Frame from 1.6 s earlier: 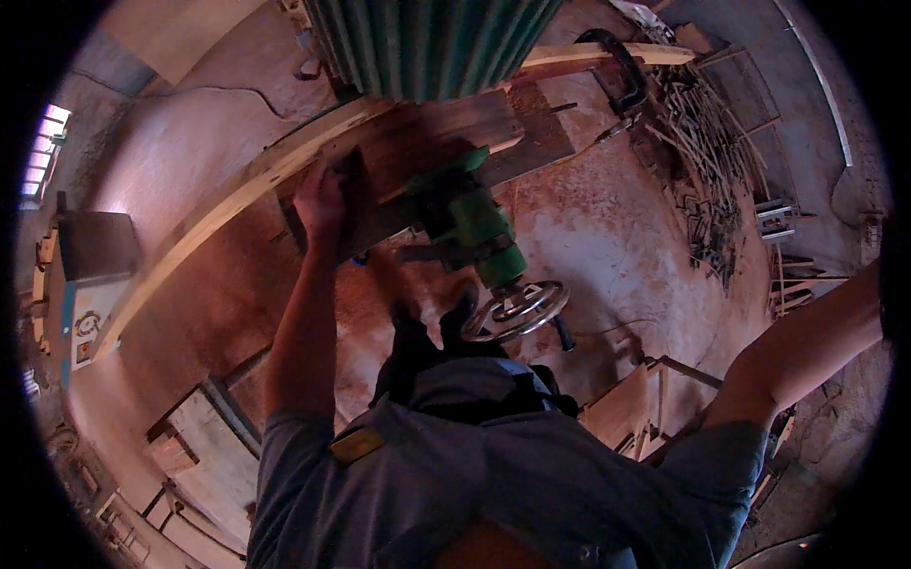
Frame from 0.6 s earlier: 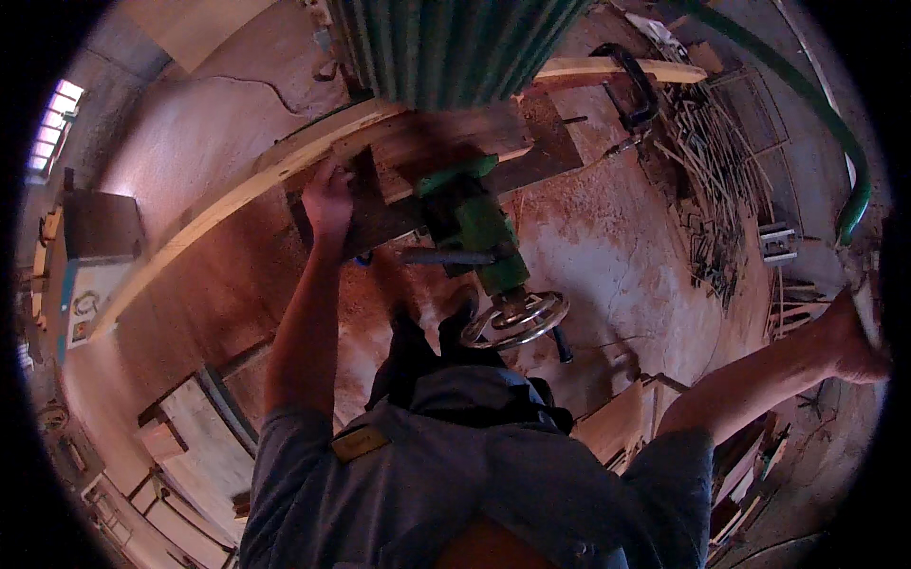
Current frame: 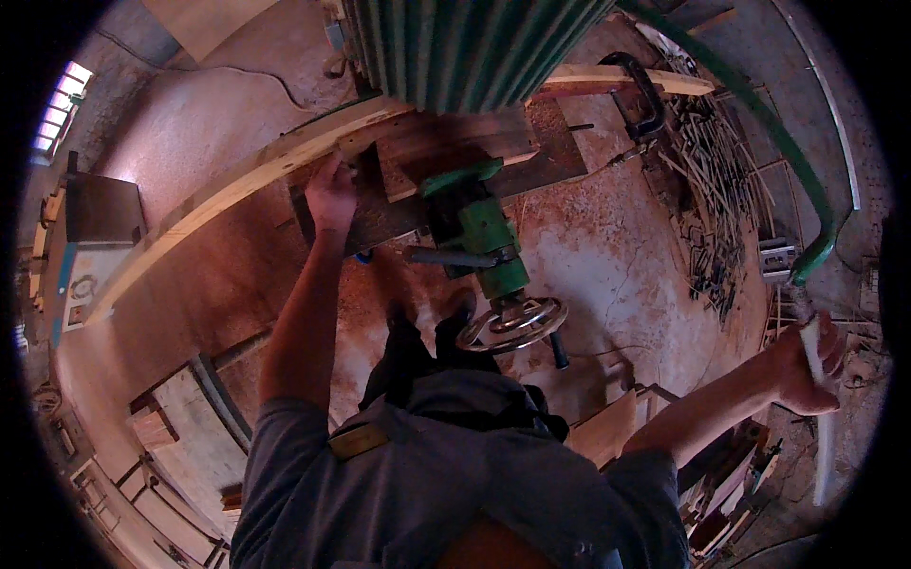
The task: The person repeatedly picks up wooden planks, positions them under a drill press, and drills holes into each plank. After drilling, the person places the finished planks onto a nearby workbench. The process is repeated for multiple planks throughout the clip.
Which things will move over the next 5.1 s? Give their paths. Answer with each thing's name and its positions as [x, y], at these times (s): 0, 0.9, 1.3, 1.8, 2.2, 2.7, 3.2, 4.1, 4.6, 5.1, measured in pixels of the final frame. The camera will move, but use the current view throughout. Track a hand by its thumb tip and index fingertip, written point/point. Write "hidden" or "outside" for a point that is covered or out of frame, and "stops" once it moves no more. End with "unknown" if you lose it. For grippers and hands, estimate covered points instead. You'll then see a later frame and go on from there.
reddish wooden plank with holes: [430, 118] [428, 121] [426, 120] [433, 114] [432, 118] [398, 127] [223, 229] [238, 429] [210, 469] [193, 485]
green drill press lever with white handle: [811, 260] [756, 274] [735, 274] hidden hidden hidden hidden hidden hidden hidden
left hand: [341, 171]/[341, 157] [341, 170]/[341, 157] [343, 164]/[341, 151] [354, 138]/[348, 140] [352, 144]/[346, 148] [328, 154]/[339, 150] [152, 293]/[156, 276] [213, 456]/[210, 416] [199, 484]/[188, 455] [189, 502]/[178, 478]
right hand: [833, 408]/[825, 370] [760, 399]/[765, 366] [741, 384]/[746, 356] unknown

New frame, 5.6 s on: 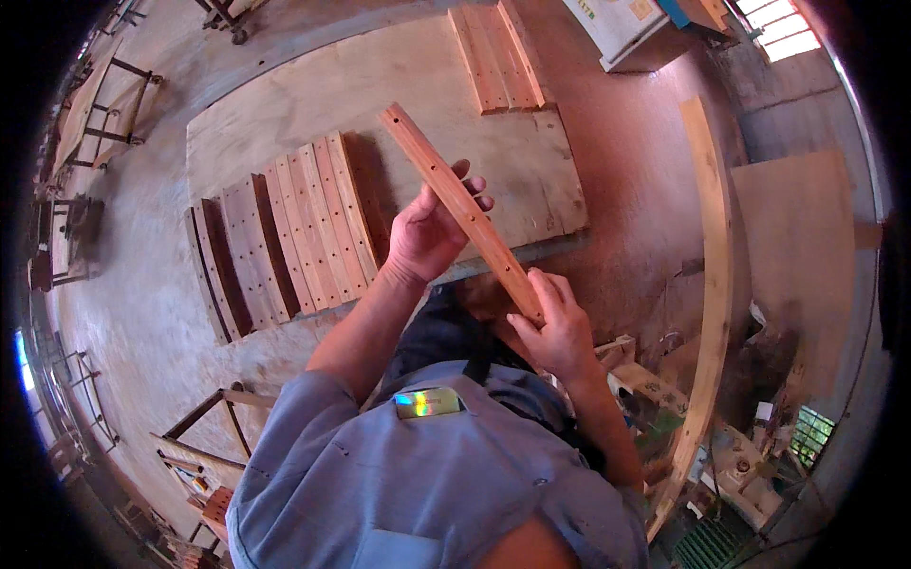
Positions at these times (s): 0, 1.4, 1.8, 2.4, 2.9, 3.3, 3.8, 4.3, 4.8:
reddish wooden plank with holes: [465, 211] [473, 268] [471, 268] [468, 256] [455, 255] [442, 251] [290, 236] [281, 230] [364, 201]
left hand: [428, 184]/[468, 166] [437, 258]/[456, 234] [437, 257]/[451, 241] [441, 245]/[449, 233] [427, 247]/[435, 235] [446, 249]/[447, 238] [295, 231]/[287, 233] [289, 236]/[280, 239] [365, 201]/[351, 198]
right hand: [518, 317]/[535, 270] [564, 315]/[531, 305] [562, 308]/[526, 303] [555, 298]/[523, 301] [540, 297]/[512, 306] [513, 306]/[495, 292] [537, 312]/[531, 303] [539, 308]/[533, 301] [539, 303]/[533, 298]

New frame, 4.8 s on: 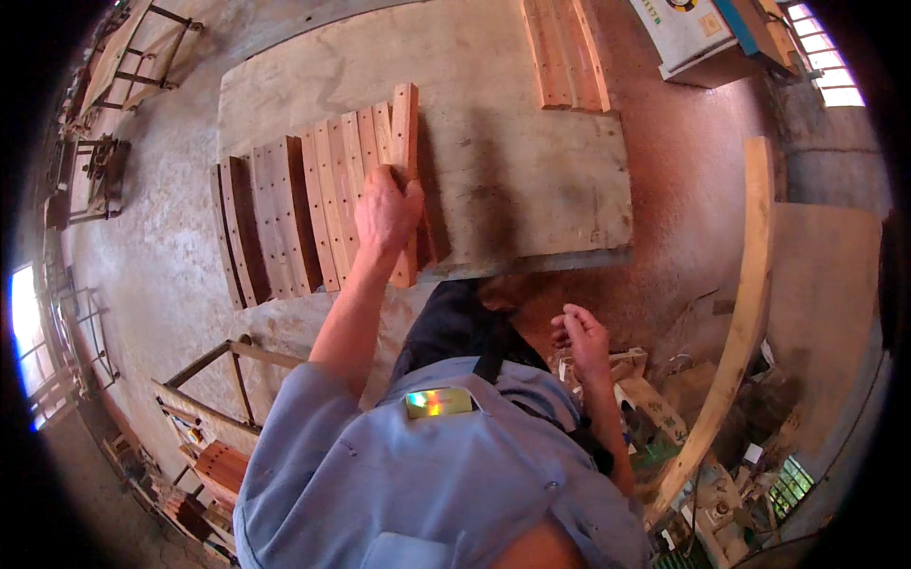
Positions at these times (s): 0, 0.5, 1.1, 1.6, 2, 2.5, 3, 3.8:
reddish wooden plank with holes: [592, 53] [592, 53] [591, 40] [656, 218] [634, 408] [656, 431] [673, 457] [647, 501]
left hand: [406, 183]/[391, 177] [434, 168]/[415, 135] [613, 98]/[581, 74] [609, 306]/[615, 282] [648, 353]/[650, 342] [700, 396]/[701, 393] [697, 417]/[697, 413] [666, 466]/[664, 455]
right hand: [569, 316]/[563, 308] [581, 334]/[573, 330] [584, 395]/[571, 396] [626, 316]/[646, 302] [604, 422]/[613, 403] [573, 552]/[582, 542] [546, 558]/[550, 550] [545, 568]/[549, 561]

